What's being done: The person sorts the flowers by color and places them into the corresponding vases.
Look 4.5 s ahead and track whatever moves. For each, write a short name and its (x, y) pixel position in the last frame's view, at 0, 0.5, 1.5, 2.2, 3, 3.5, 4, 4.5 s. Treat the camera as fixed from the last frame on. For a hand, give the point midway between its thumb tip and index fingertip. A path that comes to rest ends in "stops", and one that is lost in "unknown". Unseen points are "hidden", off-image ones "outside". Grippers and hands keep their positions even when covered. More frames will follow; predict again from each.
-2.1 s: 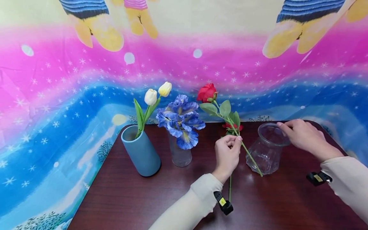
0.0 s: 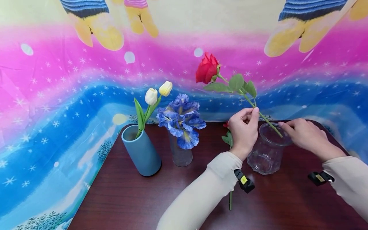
red rose with leafy stem: (239, 91) (249, 97) (254, 109) (256, 119) (257, 123) stops
left hand: (262, 108) (268, 116) (270, 128) (273, 132) (263, 139) (248, 141) (237, 146) (235, 155)

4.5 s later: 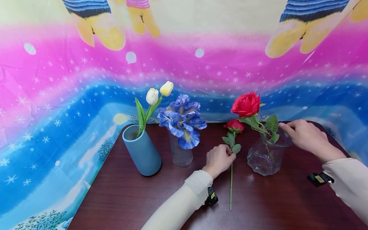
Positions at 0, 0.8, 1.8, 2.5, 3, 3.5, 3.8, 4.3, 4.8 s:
red rose with leafy stem: (232, 157) (232, 157) (231, 157) (228, 147) (228, 143) (224, 133) (224, 126) (221, 115) (215, 107)
left hand: (235, 156) (235, 163) (231, 164) (232, 156) (233, 154) (230, 147) (231, 143) (231, 135) (232, 127)

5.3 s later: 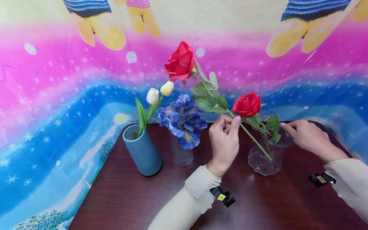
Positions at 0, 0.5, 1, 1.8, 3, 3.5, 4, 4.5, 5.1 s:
red rose with leafy stem: (216, 100) (221, 94) (228, 90) (250, 100) (257, 109) (257, 112) (260, 111) (261, 113) (261, 119)
left hand: (240, 121) (250, 115) (257, 114) (271, 122) (273, 131) (272, 133) stops

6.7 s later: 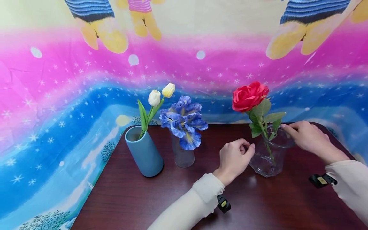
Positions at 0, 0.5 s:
left hand: (255, 147) (246, 149)

